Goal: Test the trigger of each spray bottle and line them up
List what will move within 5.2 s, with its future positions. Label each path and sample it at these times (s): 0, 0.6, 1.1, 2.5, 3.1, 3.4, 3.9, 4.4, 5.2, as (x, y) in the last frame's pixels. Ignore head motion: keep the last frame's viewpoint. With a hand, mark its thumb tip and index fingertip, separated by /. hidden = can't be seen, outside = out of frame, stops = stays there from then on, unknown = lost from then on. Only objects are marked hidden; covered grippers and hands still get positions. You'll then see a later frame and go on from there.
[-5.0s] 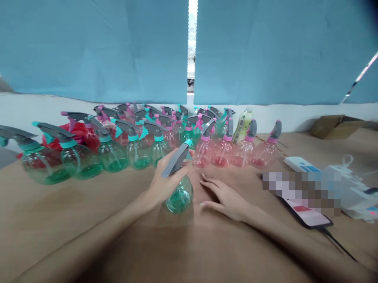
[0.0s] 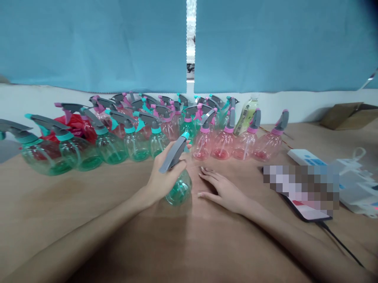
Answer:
left hand: (184, 161)/(190, 146) (184, 162)/(189, 146) (184, 162)/(190, 148) (184, 161)/(190, 149) (184, 163)/(190, 150) (184, 162)/(189, 152) (182, 162)/(184, 158) (183, 160)/(189, 150) (186, 160)/(194, 145)

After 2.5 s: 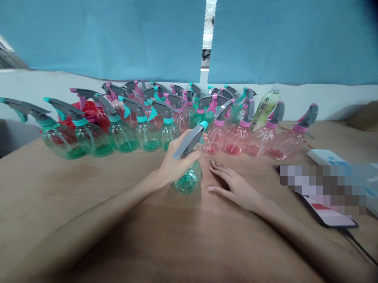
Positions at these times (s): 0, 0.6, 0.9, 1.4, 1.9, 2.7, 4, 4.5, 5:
left hand: (197, 153)/(205, 140) (198, 154)/(204, 141) (197, 154)/(204, 143) (196, 153)/(198, 149) (197, 151)/(203, 141) (200, 152)/(209, 136) (197, 154)/(201, 148) (198, 150)/(203, 137) (204, 148)/(199, 127)
right hand: (211, 191)/(209, 168) (211, 191)/(209, 168) (211, 190)/(209, 168) (211, 191)/(209, 167) (210, 190)/(208, 167) (210, 190)/(208, 167) (210, 191)/(209, 168) (211, 190)/(208, 168) (191, 194)/(195, 157)

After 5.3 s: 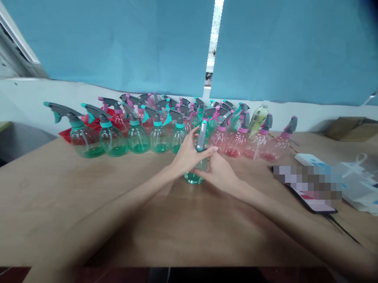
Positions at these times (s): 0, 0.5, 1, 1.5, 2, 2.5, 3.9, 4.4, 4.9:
green spray bottle: (196, 161) (197, 144) (197, 141) (198, 139) (199, 138) (202, 128) stops
green spray bottle: (178, 137) (178, 137) (178, 137) (180, 138) (179, 144) (195, 162) (199, 168) stops
left hand: (214, 149)/(201, 127) (172, 163)/(173, 155) (176, 160)/(176, 153) (186, 134)/(171, 133) (185, 142)/(172, 140) (187, 158)/(191, 151) (210, 152)/(214, 140) (209, 152)/(213, 146) (207, 150)/(212, 142)
right hand: (191, 169)/(198, 152) (190, 146)/(202, 140) (191, 141)/(204, 136) (191, 140)/(203, 134) (192, 141)/(203, 132) (204, 171)/(202, 150) (216, 180)/(210, 162) (215, 186)/(211, 165) (214, 184)/(211, 165)

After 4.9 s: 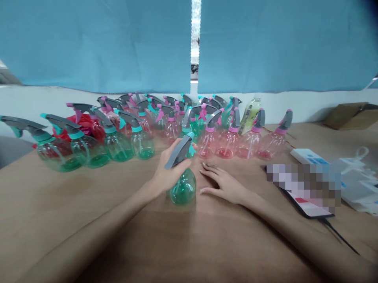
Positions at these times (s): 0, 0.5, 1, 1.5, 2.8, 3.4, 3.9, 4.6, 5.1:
left hand: (188, 160)/(194, 150) (189, 159)/(193, 141) (189, 159)/(195, 145) (188, 160)/(195, 151) (187, 160)/(191, 146) (190, 159)/(194, 144) (189, 160)/(194, 144) (189, 160)/(193, 152) (189, 161)/(194, 155)

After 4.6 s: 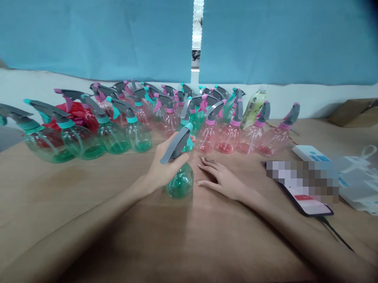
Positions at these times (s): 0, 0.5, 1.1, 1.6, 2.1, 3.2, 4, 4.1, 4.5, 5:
left hand: (186, 154)/(191, 146) (186, 155)/(191, 149) (186, 154)/(193, 139) (188, 154)/(194, 134) (187, 155)/(194, 137) (187, 154)/(192, 149) (187, 154)/(194, 137) (187, 154)/(194, 136) (187, 154)/(192, 142) (186, 155)/(188, 151)

